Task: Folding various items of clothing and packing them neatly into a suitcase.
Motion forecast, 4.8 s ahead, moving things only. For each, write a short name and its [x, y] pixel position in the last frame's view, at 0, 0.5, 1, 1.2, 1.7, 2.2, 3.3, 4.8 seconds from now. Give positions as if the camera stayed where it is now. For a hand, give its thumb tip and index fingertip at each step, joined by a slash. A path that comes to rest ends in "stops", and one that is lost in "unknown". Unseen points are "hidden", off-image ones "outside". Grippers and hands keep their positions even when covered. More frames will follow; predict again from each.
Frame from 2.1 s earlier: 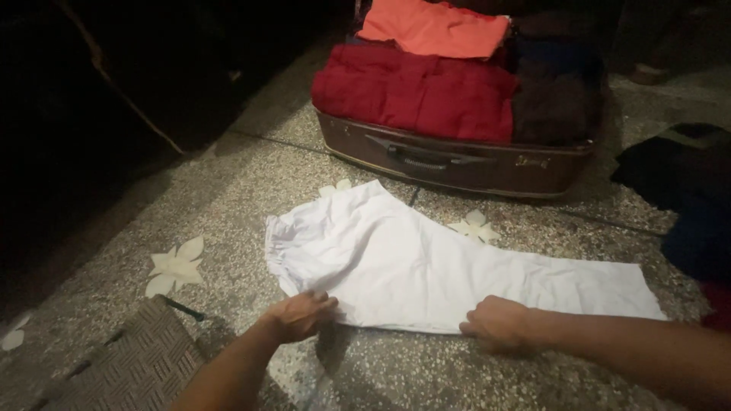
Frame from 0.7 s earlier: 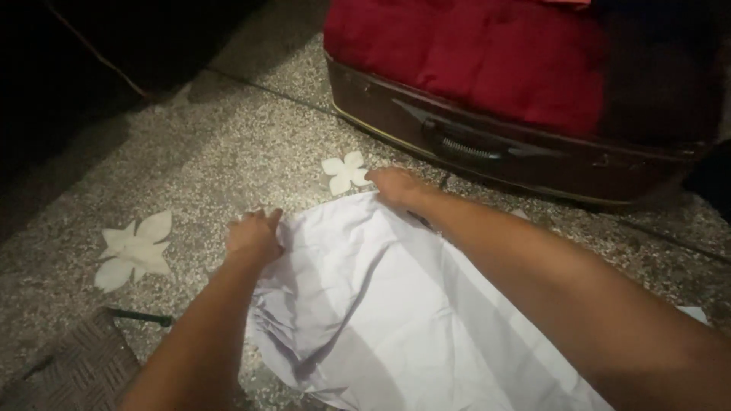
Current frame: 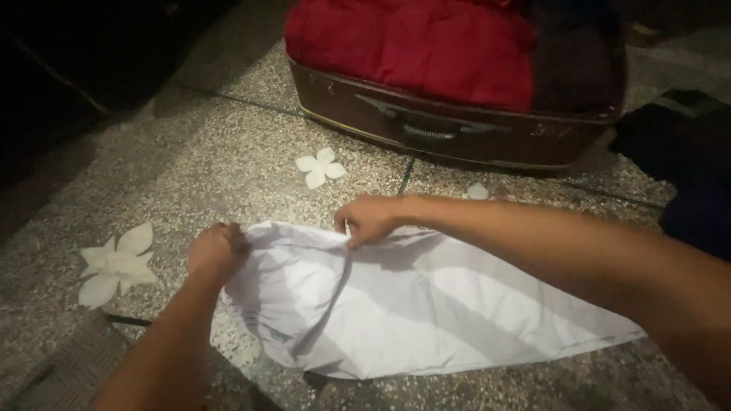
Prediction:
white trousers: [440, 306] [443, 291] [442, 305] [443, 304] [452, 313] [449, 305] [453, 295] [488, 295]
left hand: [248, 247]/[237, 238] [245, 280]/[244, 253] [248, 282]/[235, 253] [229, 274]/[237, 259] [244, 282]/[215, 248] [251, 261]/[235, 243] [257, 241]/[262, 240] [401, 283]/[399, 247]
right hand: [349, 249]/[344, 234] [388, 344]/[376, 326] [371, 368]/[357, 352] [376, 386]/[362, 357] [342, 358]/[341, 337] [316, 364]/[301, 324] [323, 353]/[319, 308] [441, 287]/[440, 281]

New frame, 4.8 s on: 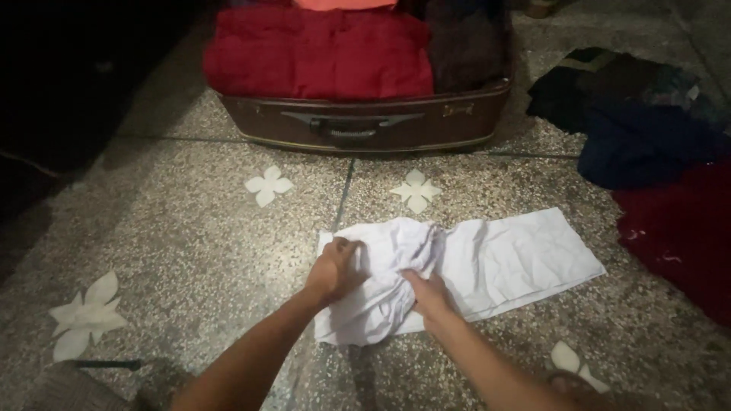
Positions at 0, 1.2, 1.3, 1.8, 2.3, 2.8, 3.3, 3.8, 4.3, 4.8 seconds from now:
white trousers: [448, 272] [435, 234] [435, 235] [434, 252] [429, 242] [418, 229] [394, 235] [378, 242] [374, 243] [373, 238]
left hand: [365, 276]/[359, 243] [349, 253]/[336, 214] [344, 261]/[336, 215] [356, 256]/[352, 230] [417, 291]/[411, 227] [417, 269]/[404, 212] [408, 196]/[389, 191] [348, 204]/[338, 194] [330, 247]/[305, 236] [315, 252]/[304, 223]
right hand: [404, 273]/[406, 268] [371, 234]/[377, 204] [373, 235]/[379, 206] [493, 220]/[502, 204] [509, 213]/[524, 194] [510, 200]/[524, 191] [435, 175]/[448, 153] [394, 199]/[395, 185] [413, 217]/[432, 201] [408, 200]/[417, 174]

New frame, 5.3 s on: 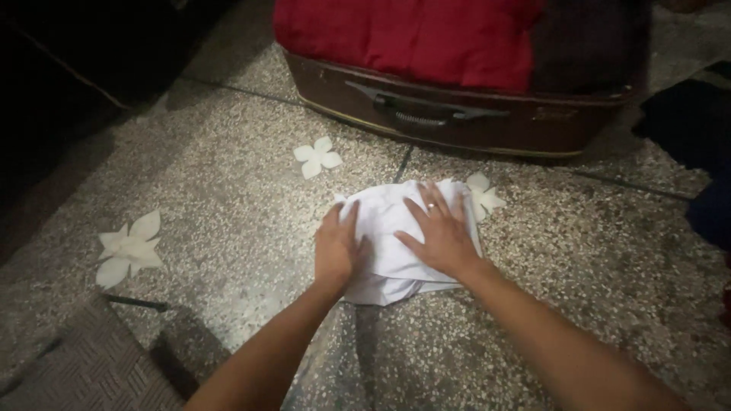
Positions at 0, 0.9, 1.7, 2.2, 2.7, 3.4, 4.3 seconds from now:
white trousers: [397, 242] [406, 252] [393, 259] [396, 258] [374, 291] [380, 267] [391, 263]
left hand: [366, 238]/[354, 200] [383, 253]/[388, 220] [392, 245]/[372, 217] [399, 246]/[373, 214] [382, 251]/[380, 239] [351, 275]/[354, 243] [393, 276]/[353, 225]
right hand: [400, 240]/[407, 205] [410, 224]/[418, 191] [396, 237]/[400, 210] [398, 232]/[402, 199] [395, 245]/[414, 236] [418, 263]/[446, 238] [403, 253]/[406, 222]

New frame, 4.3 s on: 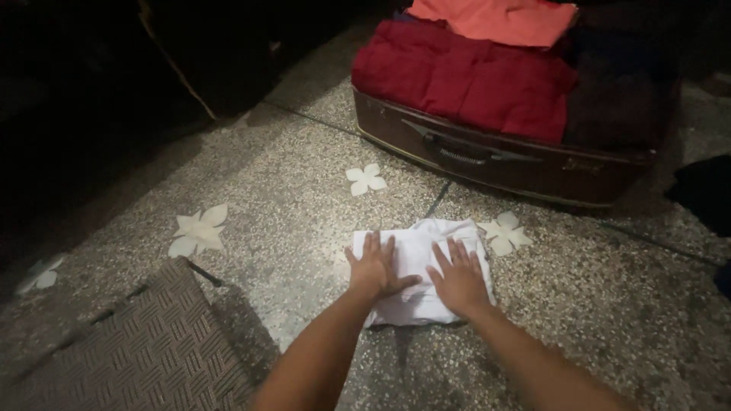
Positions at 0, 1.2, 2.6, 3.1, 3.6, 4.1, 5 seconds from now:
white trousers: [419, 274] [418, 274] [407, 261] [404, 258] [407, 256] [405, 257] [408, 262]
left hand: [419, 283]/[390, 236] [408, 242]/[413, 215] [437, 290]/[431, 265] [453, 277]/[427, 262] [447, 268]/[439, 265] [451, 266]/[442, 264] [449, 280]/[440, 276]
right hand: [430, 267]/[436, 241] [436, 266]/[450, 256] [484, 251]/[481, 235] [455, 263]/[459, 254] [456, 267]/[444, 250] [449, 269]/[441, 260] [440, 253]/[436, 231]

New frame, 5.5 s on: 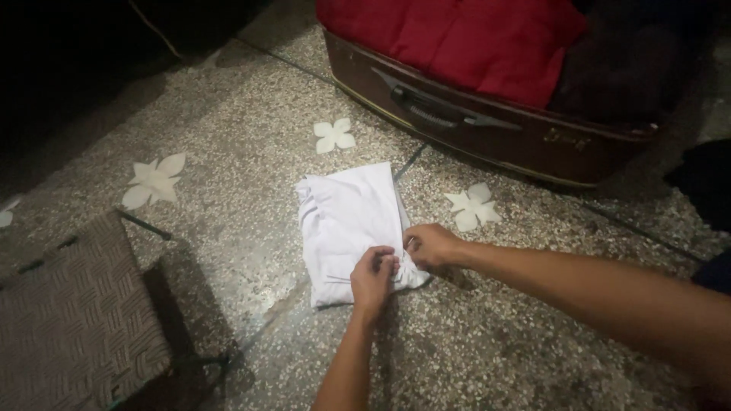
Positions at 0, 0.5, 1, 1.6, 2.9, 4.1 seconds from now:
left hand: [389, 257]/[391, 252] [401, 267]/[393, 255] [386, 264]/[382, 246] [388, 270]/[384, 253] [407, 258]/[383, 228] [371, 257]/[345, 229]
right hand: [411, 255]/[405, 249] [406, 262]/[408, 257] [394, 251]/[404, 253] [409, 256]/[412, 242] [404, 231]/[402, 221] [405, 253]/[415, 239]

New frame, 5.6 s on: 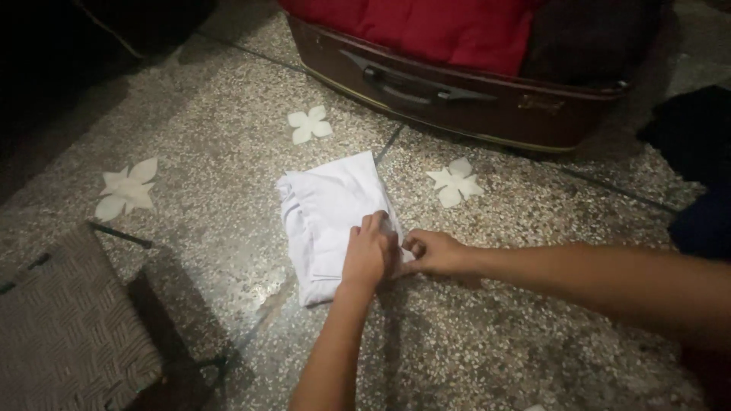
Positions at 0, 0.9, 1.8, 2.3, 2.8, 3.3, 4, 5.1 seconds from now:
left hand: [393, 244]/[392, 244] [397, 243]/[393, 243] [402, 272]/[385, 244] [400, 273]/[373, 240] [396, 269]/[373, 241] [397, 260]/[358, 224] [399, 259]/[368, 225] [375, 252]/[363, 240]
right hand: [405, 265]/[408, 251] [409, 254]/[410, 239] [411, 240]/[412, 239] [389, 246]/[389, 240] [386, 240]/[386, 221] [385, 242]/[389, 226] [381, 238]/[390, 222] [388, 234]/[398, 226]

